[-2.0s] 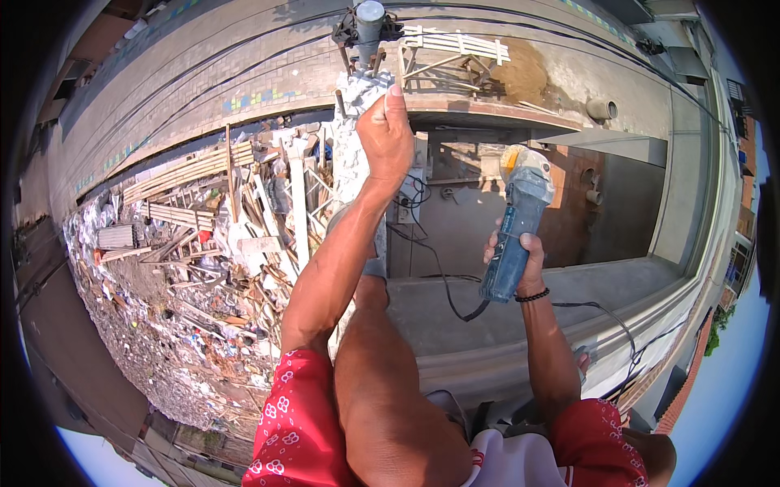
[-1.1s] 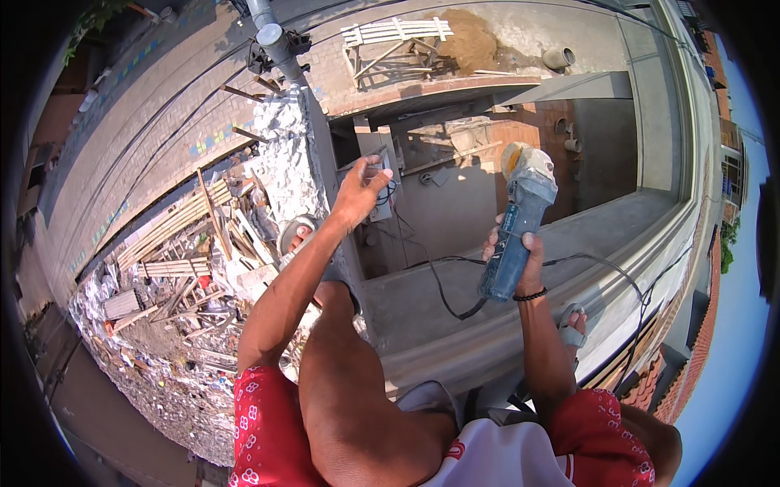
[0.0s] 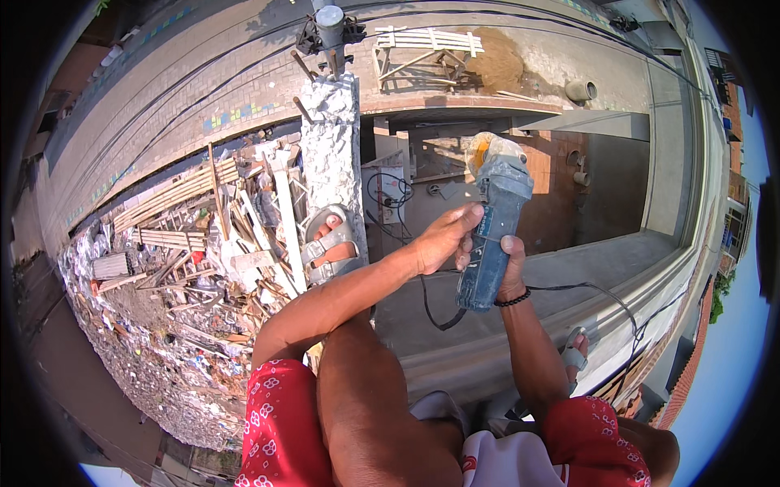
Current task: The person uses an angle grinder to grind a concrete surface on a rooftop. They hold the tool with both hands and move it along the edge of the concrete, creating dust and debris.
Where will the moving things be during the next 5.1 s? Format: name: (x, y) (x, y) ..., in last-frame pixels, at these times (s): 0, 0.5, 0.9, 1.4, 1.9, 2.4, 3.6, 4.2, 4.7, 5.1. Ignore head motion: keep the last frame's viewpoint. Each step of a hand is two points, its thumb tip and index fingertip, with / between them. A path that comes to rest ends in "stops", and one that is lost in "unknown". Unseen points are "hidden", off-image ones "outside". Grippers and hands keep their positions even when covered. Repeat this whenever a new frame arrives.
blue corded angle grinder: (495, 222) (462, 212) (436, 202) (419, 200) (419, 194) (412, 188) (347, 204) (312, 215) (306, 213) (301, 204)
left hand: (479, 203)/(490, 219) (444, 184)/(463, 210) (412, 179)/(434, 203) (400, 187)/(422, 199) (395, 175)/(419, 194) (388, 169)/(416, 182) (318, 206)/(365, 185) (280, 215)/(324, 196) (273, 215)/(316, 193) (283, 207)/(304, 201)
right hand: (507, 240)/(470, 233) (480, 224)/(441, 221) (451, 210)/(415, 211) (436, 215)/(407, 227) (423, 206)/(396, 210) (420, 195)/(393, 199) (356, 230)/(340, 218) (321, 240)/(317, 229) (313, 235)/(308, 224) (303, 224)/(295, 218)

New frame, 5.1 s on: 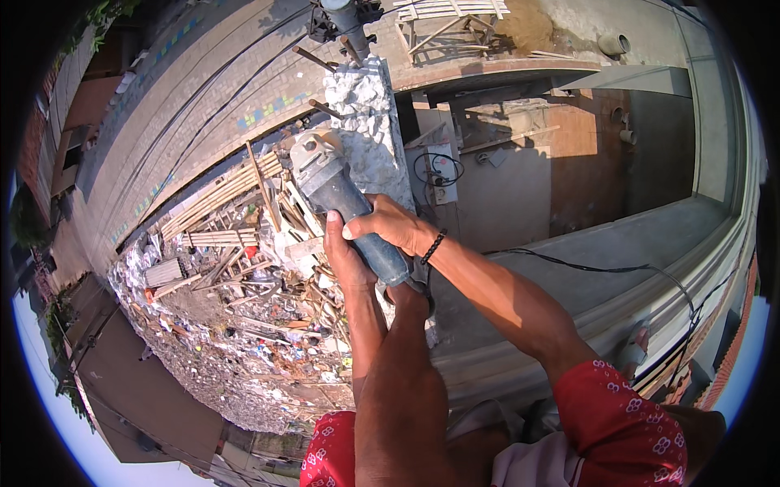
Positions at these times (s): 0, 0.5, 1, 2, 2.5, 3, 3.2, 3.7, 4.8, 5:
blue corded angle grinder: (347, 207) (348, 196) (350, 194) (346, 190) (351, 191) (347, 188) stops
left hand: (328, 215)/(350, 202) (326, 198)/(350, 191) (326, 192)/(350, 190) (325, 192)/(351, 188) (327, 189)/(352, 187) (324, 188)/(350, 186) (322, 187)/(349, 186) stops
right hand: (352, 231)/(343, 222) (350, 212)/(340, 210) (348, 210)/(343, 211) (347, 209)/(343, 207) (348, 203)/(346, 205) (344, 203)/(342, 206) stops

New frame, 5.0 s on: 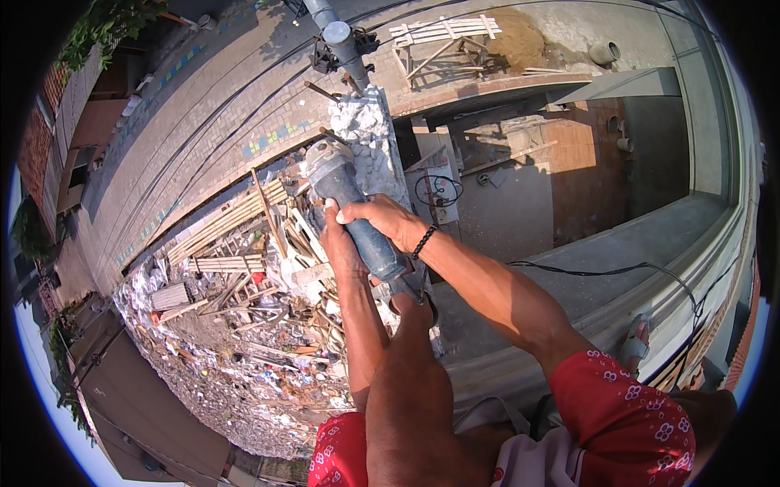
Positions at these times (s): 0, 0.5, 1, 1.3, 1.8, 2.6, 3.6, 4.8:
blue corded angle grinder: (349, 206) (349, 204) (349, 204) (349, 203) (350, 203) (348, 204) (337, 205) (502, 75)
short rusty rebar piece: (333, 136) (333, 136) (333, 136) (333, 136) (333, 136) (333, 136) hidden (339, 95)
left hand: (325, 202)/(351, 203) (325, 200)/(350, 202) (323, 200)/(351, 202) (323, 199)/(350, 201) (324, 200)/(350, 201) (319, 202)/(346, 200) (312, 207)/(348, 194) (352, 94)/(353, 110)
right hand: (345, 216)/(346, 223) (345, 215)/(345, 223) (343, 214)/(345, 222) (342, 214)/(346, 221) (343, 215)/(345, 221) (341, 215)/(342, 222) (347, 217)/(336, 238) (548, 115)/(455, 84)

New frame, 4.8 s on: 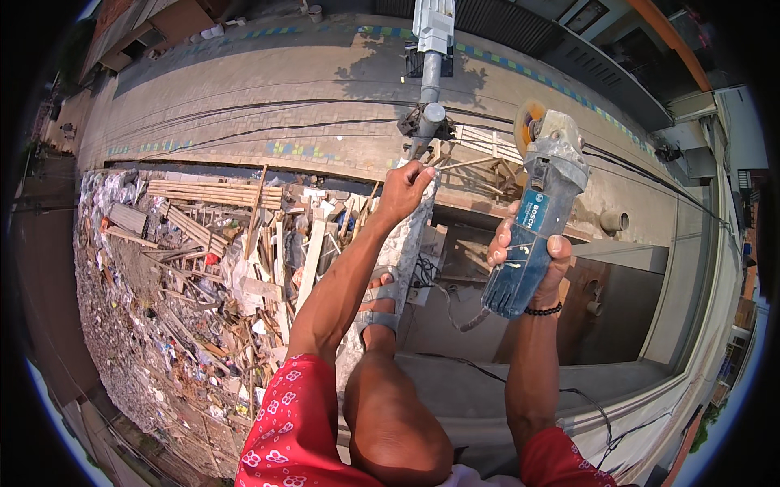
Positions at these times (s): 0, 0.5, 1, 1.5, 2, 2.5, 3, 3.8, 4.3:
blue corded angle grinder: (541, 213) (540, 234) (536, 237) (540, 237) (540, 243) (536, 251) (538, 252) (535, 259) (534, 262)
left hand: (432, 170)/(422, 180) (432, 162)/(421, 173) (437, 155)/(427, 163) (443, 153)/(433, 164) (434, 172)/(425, 189) (435, 155)/(428, 161) (449, 148)/(441, 157) (430, 152)/(424, 158) (450, 142)/(442, 152)
right hand: (555, 243)/(513, 206) (554, 267)/(516, 231) (552, 268)/(512, 236) (556, 267)/(520, 235) (555, 268)/(520, 239) (549, 279)/(515, 250) (554, 277)/(518, 251) (550, 283)/(518, 258) (550, 282)/(515, 256)

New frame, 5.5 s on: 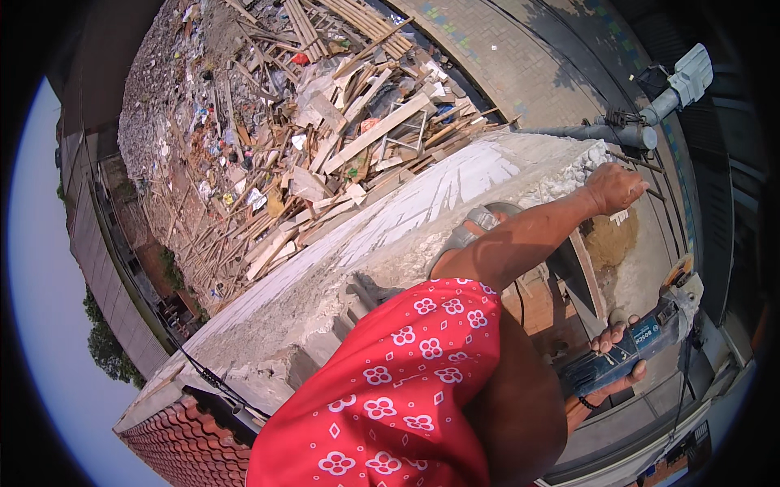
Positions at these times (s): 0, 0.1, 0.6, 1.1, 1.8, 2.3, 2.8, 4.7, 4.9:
short rusty rebar piece: hidden hidden (597, 165) (597, 165) (597, 165) (600, 167) (603, 170) (597, 177) (592, 186)
left hand: (645, 186)/(629, 188) (648, 185)/(633, 186) (657, 182)/(643, 182) (648, 193)/(632, 197) (660, 184)/(647, 182) (651, 194)/(638, 196) (662, 187)/(649, 188) (644, 230)/(630, 222) (636, 262)/(632, 254)

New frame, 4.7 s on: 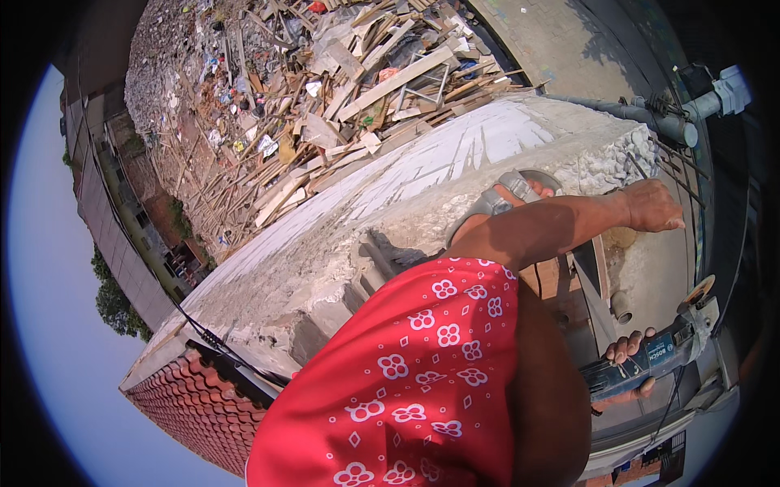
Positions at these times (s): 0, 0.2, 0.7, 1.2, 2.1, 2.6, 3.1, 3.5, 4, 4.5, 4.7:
blue corded angle grinder: (658, 351) (651, 364) (595, 421) (568, 432) (564, 431) (569, 430) (572, 426) (573, 415) stops
short rusty rebar piece: (637, 168) (631, 177) (613, 201) hidden hidden hidden hidden hidden hidden hidden hidden
left hand: (676, 237)/(663, 224) (663, 270)/(661, 260) (617, 203)/(620, 200) (638, 256)/(648, 235) (583, 178)/(579, 164) (575, 173)/(571, 157) (591, 195)/(591, 181) (343, 210)/(345, 188) (329, 241)/(316, 222) (357, 236)/(345, 227) (359, 244)/(347, 238)
right hand: (647, 383)/(652, 330) (641, 390)/(646, 341) (575, 446)/(593, 404) (551, 450)/(571, 412) (546, 449)/(565, 412) (548, 450)/(567, 413) (549, 447)/(564, 409) (549, 437)/(567, 398) (556, 435)/(573, 399) (563, 435)/(575, 396) (566, 434)/(579, 395)

